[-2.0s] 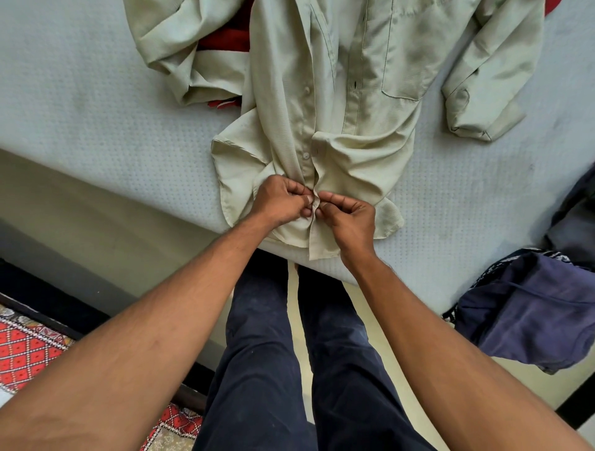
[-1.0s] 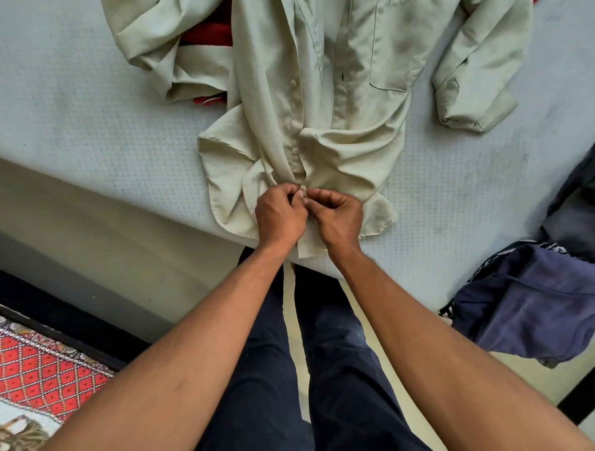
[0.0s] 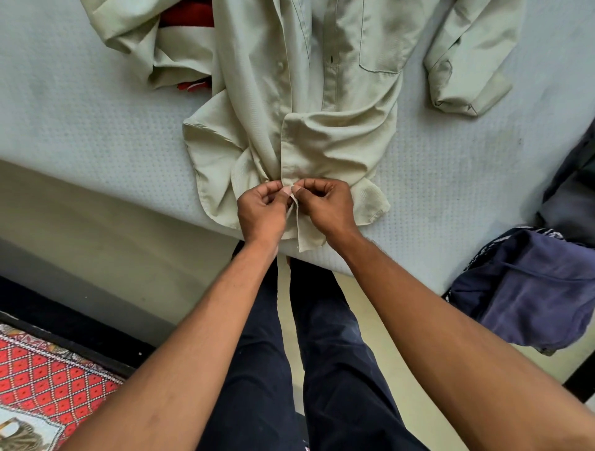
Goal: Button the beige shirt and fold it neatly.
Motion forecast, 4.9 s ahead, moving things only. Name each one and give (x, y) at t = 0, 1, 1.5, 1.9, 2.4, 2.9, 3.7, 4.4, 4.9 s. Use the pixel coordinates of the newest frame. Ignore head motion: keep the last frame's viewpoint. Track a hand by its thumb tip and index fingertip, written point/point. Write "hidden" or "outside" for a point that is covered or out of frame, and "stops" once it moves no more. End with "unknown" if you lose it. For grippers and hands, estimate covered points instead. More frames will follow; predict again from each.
right hand: (295, 189)/(292, 189) (299, 185)/(295, 187) (297, 182)/(292, 187) (293, 186)/(290, 186) (294, 191)/(289, 187) (293, 193)/(291, 186) (288, 195)/(291, 192) (292, 200)/(292, 195) (311, 195)/(313, 205)

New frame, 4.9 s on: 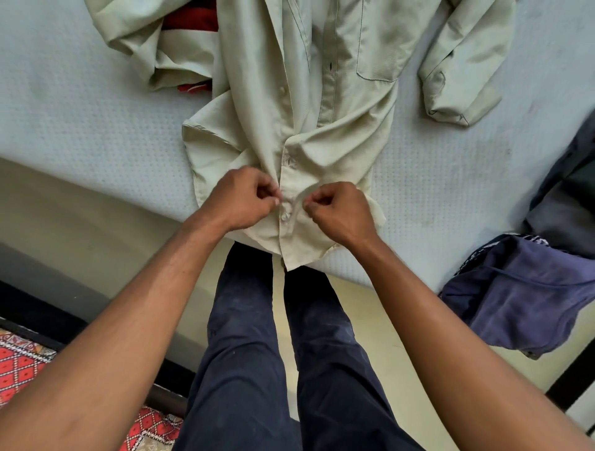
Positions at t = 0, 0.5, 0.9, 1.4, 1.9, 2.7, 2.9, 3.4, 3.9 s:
left hand: (276, 197)/(280, 196) (269, 160)/(289, 145) (282, 161)/(287, 153) (286, 152)/(289, 150) (288, 153)/(293, 148) (286, 155)/(294, 146) (289, 152)/(294, 144) (293, 146)/(294, 150) (290, 142)/(296, 147)
right hand: (307, 198)/(309, 208) (321, 152)/(308, 141) (319, 169)/(322, 157) (306, 177)/(308, 180) (294, 172)/(296, 168) (298, 155)/(298, 156) (297, 155)/(297, 155) (298, 155)/(293, 157) (292, 153)/(289, 157)

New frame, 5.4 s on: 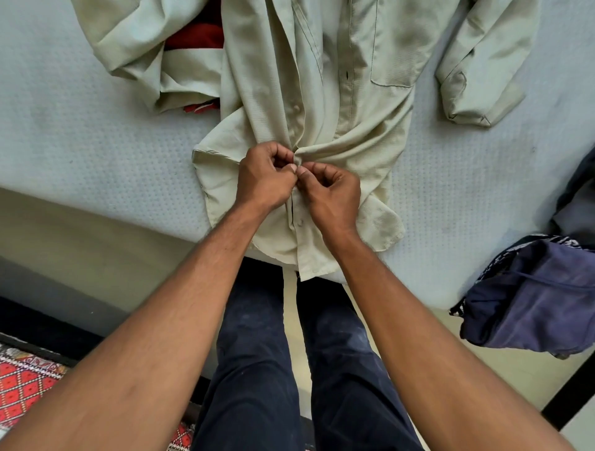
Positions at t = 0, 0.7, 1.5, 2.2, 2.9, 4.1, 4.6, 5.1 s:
beige button-up shirt: (320, 101) (320, 101) (318, 100) (318, 98) (316, 95) (319, 85) stops
left hand: (295, 164)/(295, 160) (294, 159)/(293, 165) (290, 160)/(297, 167) (278, 163)/(277, 165) (308, 118)/(300, 99) (299, 109)/(301, 110) (300, 112)/(305, 111) (299, 103)/(302, 104)
right hand: (300, 168)/(299, 169) (296, 171)/(296, 169) (296, 164)/(293, 172) (323, 172)/(320, 184) (346, 146)/(322, 134) (312, 116)/(319, 117) (295, 127)/(315, 104) (314, 111)/(318, 104)

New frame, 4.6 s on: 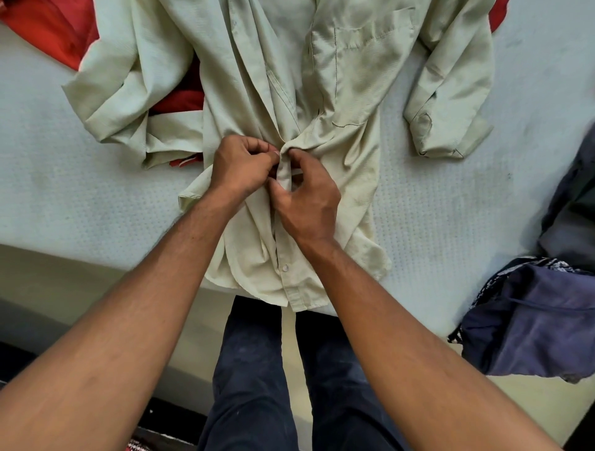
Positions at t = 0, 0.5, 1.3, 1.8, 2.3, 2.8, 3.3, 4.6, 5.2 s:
left hand: (278, 159)/(281, 158) (276, 150)/(278, 152) (281, 151)/(284, 154) (280, 150)/(284, 153) (279, 150)/(284, 152) (284, 150)/(287, 150) (283, 148)/(285, 147) (280, 153)/(285, 150) (279, 155)/(282, 151)
right hand: (273, 173)/(291, 151) (291, 157)/(294, 150) (294, 163)/(295, 154) (290, 162)/(293, 154) (290, 161)/(292, 154) (292, 160)/(293, 157) (291, 160)/(289, 160) (295, 156)/(290, 164) (295, 161)/(289, 168)

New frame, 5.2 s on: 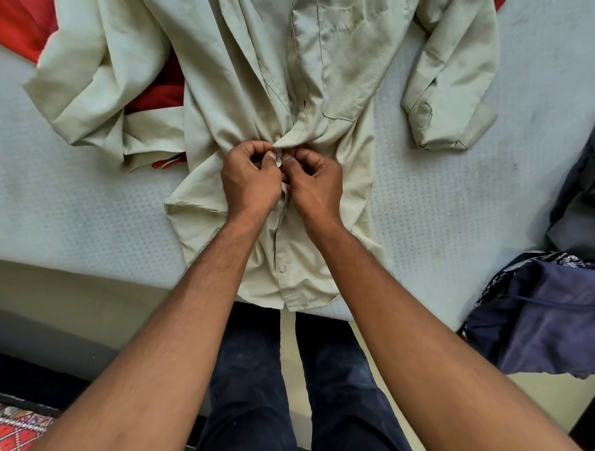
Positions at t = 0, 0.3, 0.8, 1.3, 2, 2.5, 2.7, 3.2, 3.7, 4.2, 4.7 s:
beige button-up shirt: (284, 126) (283, 127) (288, 128) (286, 129) (282, 120) (290, 110) (290, 107) (279, 106) (286, 109) (285, 112) (283, 113)
left hand: (269, 153)/(273, 149) (267, 155)/(271, 147) (278, 162)/(271, 146) (281, 166)/(277, 155) (269, 94)/(266, 79) (278, 96)/(274, 88) (273, 87)/(271, 80) (274, 89)/(275, 80) (279, 85)/(279, 85) stops
right hand: (286, 159)/(281, 165) (284, 157)/(280, 162) (293, 159)/(291, 155) (295, 160)/(298, 178) (300, 100)/(306, 85) (304, 109)/(308, 115) (307, 92)/(315, 94) (282, 96)/(284, 93) (293, 97)/(300, 91) (289, 102)/(295, 93) (288, 102)/(295, 92)

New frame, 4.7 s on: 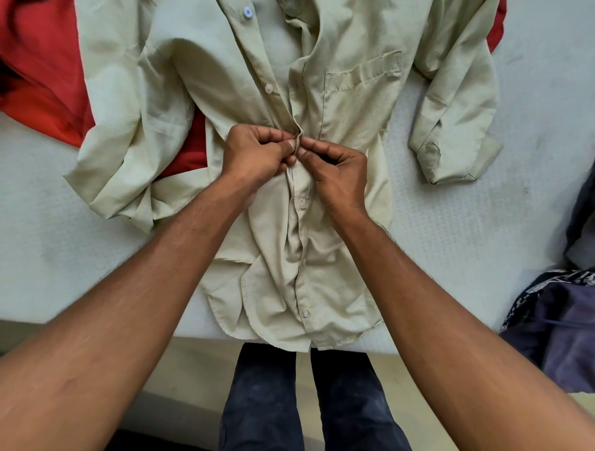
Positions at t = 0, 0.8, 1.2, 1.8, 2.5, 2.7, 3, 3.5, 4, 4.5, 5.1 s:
beige button-up shirt: (297, 164) (300, 167) (298, 164) (290, 148) (299, 148) (300, 148) (294, 146) stops
left hand: (294, 142)/(296, 142) (291, 139)/(295, 138) (291, 146)/(295, 151) (268, 96)/(257, 72) (295, 82)/(282, 67) (295, 77)/(288, 60) (288, 78)/(291, 76) (287, 80)/(293, 76) (294, 73)/(297, 78) (285, 74)/(291, 76) (285, 79)/(288, 78)
right hand: (301, 153)/(306, 142) (296, 151)/(301, 146) (303, 148)/(303, 144) (290, 79)/(300, 65) (325, 91)/(326, 86) (323, 90)/(326, 84) (302, 81)/(300, 77) (297, 85)/(296, 81) (296, 92)/(290, 95) (297, 80)/(294, 82) (295, 83)/(293, 80)

